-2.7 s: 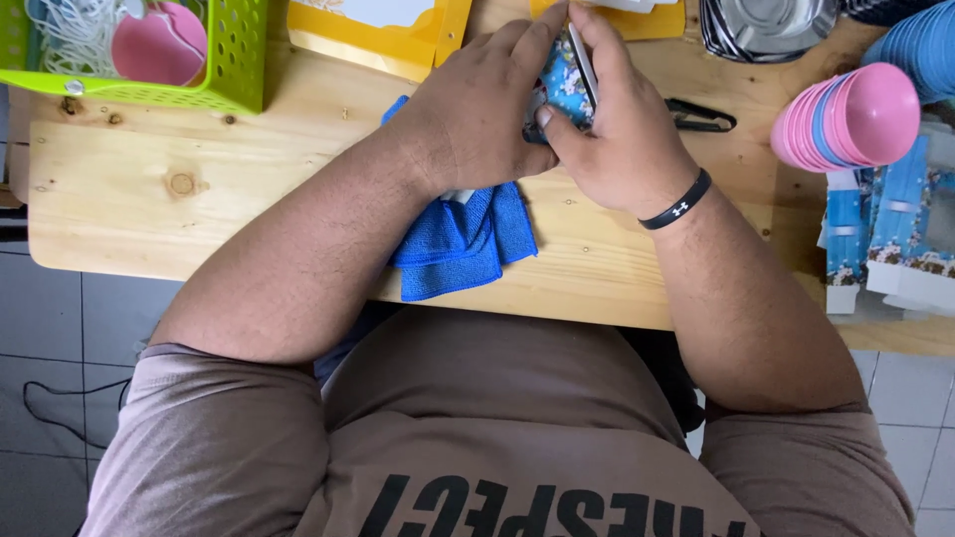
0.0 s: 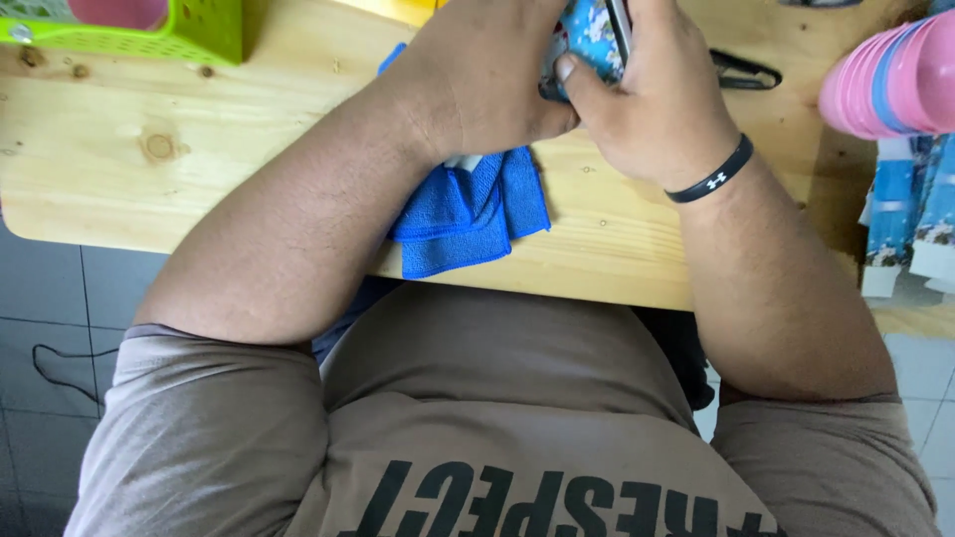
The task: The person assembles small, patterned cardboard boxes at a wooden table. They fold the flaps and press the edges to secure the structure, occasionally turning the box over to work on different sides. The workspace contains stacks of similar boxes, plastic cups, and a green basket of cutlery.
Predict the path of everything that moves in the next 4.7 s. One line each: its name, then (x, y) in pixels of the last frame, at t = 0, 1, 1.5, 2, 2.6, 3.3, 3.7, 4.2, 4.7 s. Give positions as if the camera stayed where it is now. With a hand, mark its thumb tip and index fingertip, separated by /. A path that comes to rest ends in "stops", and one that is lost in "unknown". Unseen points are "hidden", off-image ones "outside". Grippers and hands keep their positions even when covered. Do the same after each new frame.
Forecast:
blue patterned cardboard box with window: (588, 39) outside outside outside outside outside outside outside outside
left hand: (565, 106)/(569, 22) (594, 60)/outside outside outside outside outside outside outside outside
right hand: (572, 57)/outside outside (618, 55)/outside (606, 27)/outside (621, 33)/outside (575, 105)/outside (566, 102)/outside (598, 57)/outside (608, 24)/outside

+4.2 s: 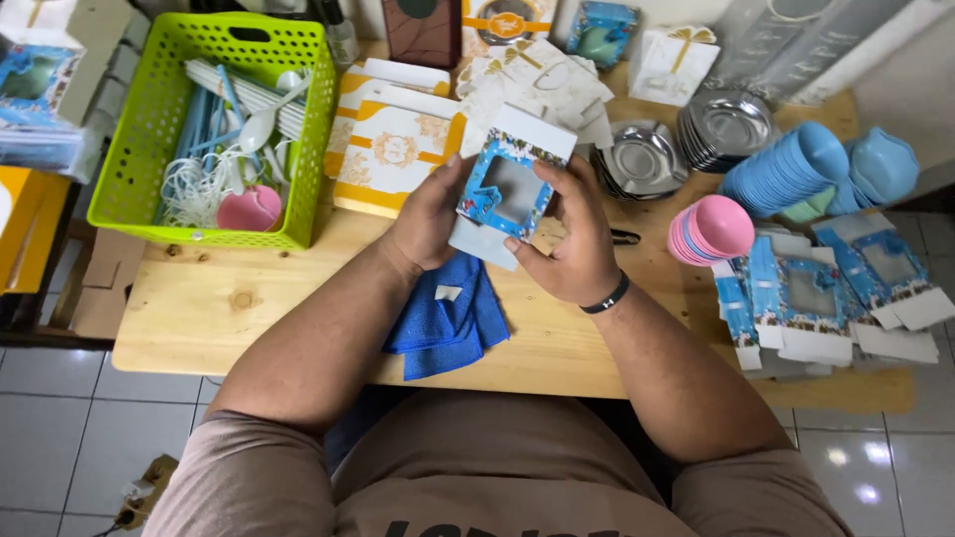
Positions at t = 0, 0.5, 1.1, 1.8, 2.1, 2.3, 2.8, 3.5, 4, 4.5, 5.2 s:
blue patterned cardboard box with window: (509, 189) (520, 177) (540, 175) (535, 173) (526, 172) (523, 171) (529, 176) (533, 183) (546, 201) (533, 184) (526, 169)
left hand: (464, 158)/(511, 163) (461, 164)/(488, 123) (486, 208)/(495, 144) (497, 217)/(506, 142) (498, 208)/(495, 148) (499, 199)/(488, 160) (502, 199)/(497, 149) (522, 209)/(507, 164) (519, 217)/(509, 189) (478, 176)/(507, 155) (490, 189)/(493, 145)
right hand: (513, 237)/(542, 167) (519, 222)/(551, 155) (523, 230)/(578, 165) (548, 216)/(567, 150) (539, 262)/(544, 155) (516, 240)/(544, 160) (531, 224)/(550, 168) (549, 204)/(570, 143) (557, 221)/(600, 159) (539, 217)/(553, 221) (541, 210)/(545, 196)

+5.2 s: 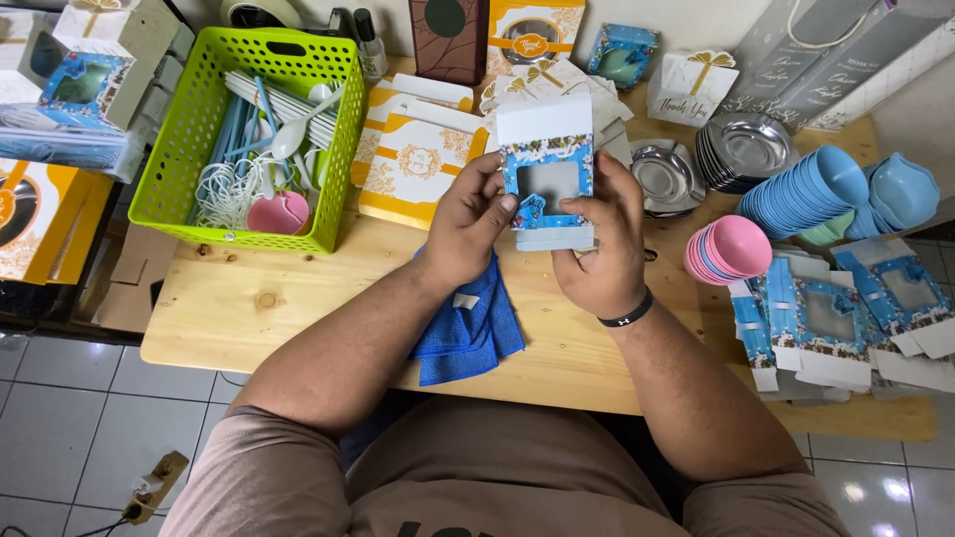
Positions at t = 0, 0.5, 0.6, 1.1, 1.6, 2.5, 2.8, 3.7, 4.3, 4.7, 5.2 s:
blue patterned cardboard box with window: (548, 180) (537, 178) (534, 191) (546, 210) (554, 205) (551, 212) (555, 214) (537, 237) (544, 233) (551, 237) (553, 239)
left hand: (511, 199)/(516, 156) (506, 202)/(504, 164) (500, 200)/(504, 151) (508, 202)/(524, 152) (521, 207)/(535, 167) (545, 224)/(534, 152) (567, 269)/(553, 165) (530, 206)/(539, 152) (552, 273)/(542, 165) (551, 275)/(545, 173) (549, 277)/(552, 177)
right hand: (561, 221)/(566, 207) (577, 227)/(589, 186) (584, 221)/(591, 187) (579, 211)/(577, 175) (585, 204)/(582, 172) (577, 224)/(579, 221) (583, 240)/(578, 224) (574, 216)/(559, 196) (559, 216)/(571, 215) (567, 219)/(580, 221) (569, 213)/(569, 204)

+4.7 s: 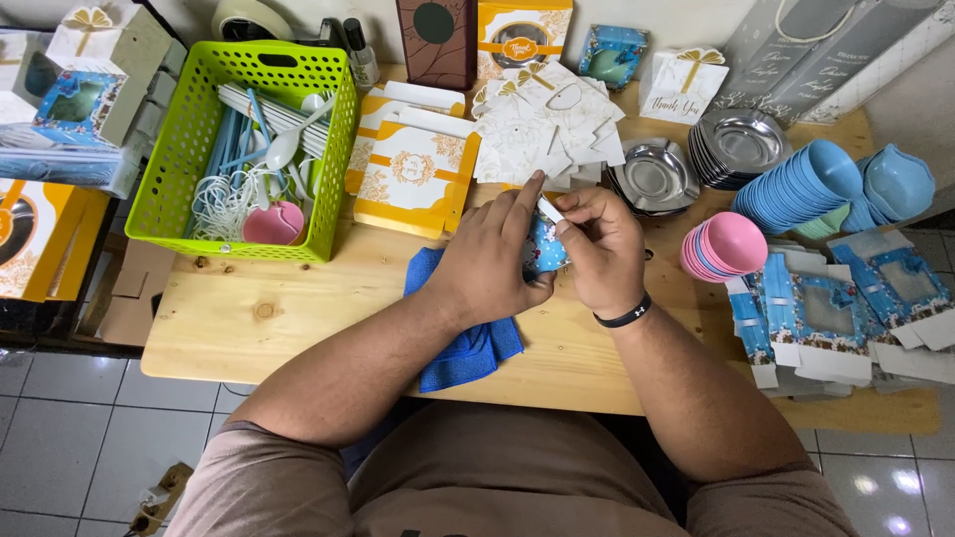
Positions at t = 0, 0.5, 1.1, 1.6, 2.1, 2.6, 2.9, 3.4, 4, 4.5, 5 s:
right hand: (560, 220)/(573, 222) (561, 214)/(561, 206) (556, 211)/(565, 197) (558, 209)/(567, 190) (555, 214)/(559, 198) (557, 214)/(558, 199) (555, 214)/(554, 196) stops

